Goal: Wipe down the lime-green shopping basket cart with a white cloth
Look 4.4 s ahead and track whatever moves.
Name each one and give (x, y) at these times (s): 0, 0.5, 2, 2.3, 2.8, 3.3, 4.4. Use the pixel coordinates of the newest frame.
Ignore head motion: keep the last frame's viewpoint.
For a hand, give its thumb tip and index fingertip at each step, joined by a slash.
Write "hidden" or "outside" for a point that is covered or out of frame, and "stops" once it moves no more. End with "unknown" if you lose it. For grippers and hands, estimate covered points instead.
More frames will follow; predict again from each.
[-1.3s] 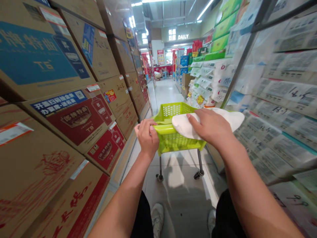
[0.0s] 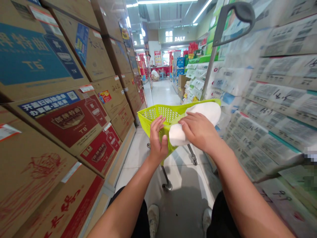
lime-green shopping cart: (171, 129) (168, 128) (172, 131) (173, 133) (174, 135) (176, 134) (179, 130)
white cloth: (196, 122) (187, 122) (199, 126) (182, 132) (172, 137) (181, 144) (192, 139)
left hand: (165, 135)/(162, 120) (158, 134)/(153, 122) (181, 130)/(181, 132) (162, 125)/(161, 128) (152, 129)/(150, 124) (157, 131)/(155, 128) unknown
right hand: (182, 123)/(180, 125) (177, 122)/(178, 128) (186, 121)/(188, 124) (180, 122)/(179, 117) (174, 127)/(173, 128) (170, 135)/(174, 131) (175, 132)/(183, 136)

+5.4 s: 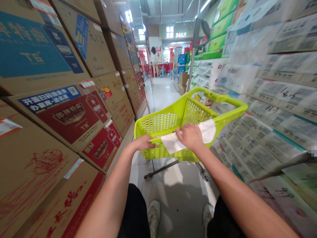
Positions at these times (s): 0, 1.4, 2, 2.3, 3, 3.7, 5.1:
lime-green shopping cart: (179, 127) (180, 127) (179, 126) (179, 125) (179, 124) (178, 122) (175, 122)
white cloth: (188, 136) (206, 129) (205, 129) (181, 139) (183, 136) (179, 136) (183, 141)
left hand: (157, 147)/(155, 146) (160, 147)/(162, 146) (161, 147)/(163, 145) (160, 147)/(163, 146) (159, 144)/(158, 144) (162, 141)/(164, 128) (160, 146)/(156, 145)
right hand: (179, 129)/(183, 133) (196, 117)/(197, 120) (193, 122)/(194, 126) (168, 140)/(172, 136) (173, 136)/(176, 131) (168, 137)/(166, 132) (172, 151)/(174, 146)

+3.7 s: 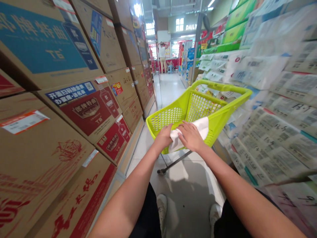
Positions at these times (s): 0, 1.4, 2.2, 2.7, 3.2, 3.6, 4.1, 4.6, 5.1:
lime-green shopping cart: (189, 119) (186, 119) (178, 120) (181, 119) (182, 119) (181, 118) (182, 119) (178, 119) (182, 119)
white cloth: (190, 133) (194, 138) (194, 131) (198, 138) (192, 139) (184, 142) (188, 144) (183, 144) (187, 145)
left hand: (172, 137)/(174, 124) (170, 142)/(166, 141) (170, 142)/(171, 140) (174, 141)/(176, 131) unknown
right hand: (179, 134)/(177, 129) (182, 147)/(185, 143) (185, 141)/(188, 141) (172, 143)/(174, 141) (179, 143)/(184, 141) (173, 141)/(177, 140) (173, 143)/(178, 142) (179, 143)/(182, 142) (174, 145)/(180, 143)

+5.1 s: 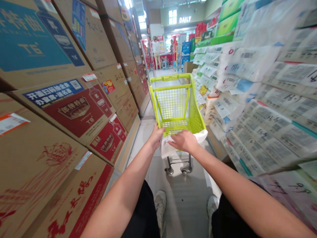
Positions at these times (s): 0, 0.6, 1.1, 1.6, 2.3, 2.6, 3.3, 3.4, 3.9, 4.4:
lime-green shopping cart: (176, 115) (173, 114) (166, 117) (157, 119) (157, 120) (155, 119) (159, 122) (161, 122) (165, 123) (165, 121)
white cloth: (182, 141) (194, 134) (194, 133) (192, 133) (184, 133) (176, 135) (188, 133) (185, 134) (196, 132) (177, 132)
left hand: (167, 130)/(164, 123) (181, 129)/(179, 130) (182, 131)/(183, 132) (179, 132)/(178, 132) (171, 127)/(169, 127) (152, 124)/(150, 119) (157, 125)/(153, 124) (159, 127)/(157, 125) (155, 121)/(153, 123) (159, 120)/(154, 124)
right hand: (169, 142)/(175, 140) (183, 131)/(188, 132) (182, 127)/(184, 131) (182, 128)/(185, 133) (178, 124)/(176, 117) (176, 134)/(176, 127) (168, 126)/(173, 127) (166, 125)/(172, 127) (189, 120)/(193, 125) (169, 122)/(170, 124)

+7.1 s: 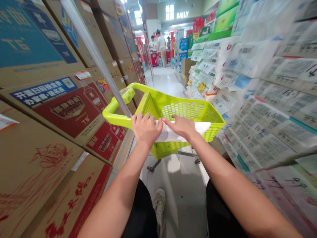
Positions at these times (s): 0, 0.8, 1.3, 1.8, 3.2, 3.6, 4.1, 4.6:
white cloth: (181, 130) (180, 128) (195, 129) (173, 130) (191, 129) (172, 132) (189, 131) (186, 131)
left hand: (160, 120)/(156, 123) (162, 120)/(158, 123) (150, 117)/(149, 122) (152, 118)/(151, 123) (151, 117)/(149, 121) (150, 118)/(148, 124) (149, 117)/(148, 123) (154, 116)/(152, 123)
right hand: (163, 119)/(173, 120) (166, 120)/(170, 122) (189, 118)/(194, 123) (159, 122)/(166, 123) (178, 127)/(183, 124) (162, 128)/(166, 125) (173, 128)/(181, 127) (173, 126)/(183, 126)

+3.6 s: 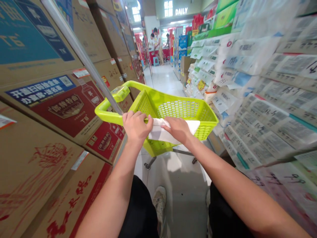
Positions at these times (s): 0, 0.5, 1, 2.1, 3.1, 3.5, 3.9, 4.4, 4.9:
white cloth: (172, 130) (189, 129) (186, 129) (191, 129) (196, 126) (177, 128) (193, 127) (186, 128) (179, 127)
left hand: (150, 116)/(148, 122) (149, 115)/(148, 121) (154, 114)/(152, 121) (154, 113)/(151, 121) (162, 115)/(160, 120) (157, 115)/(155, 120) (157, 114)/(155, 120) (151, 114)/(152, 119) (156, 117)/(157, 123)
right hand: (162, 126)/(166, 123) (173, 126)/(181, 125) (173, 124)/(183, 124) (175, 127)/(183, 124) (183, 118)/(187, 121) (168, 119)/(172, 123) (182, 117)/(185, 122) (176, 118)/(181, 123) (167, 118)/(167, 123)

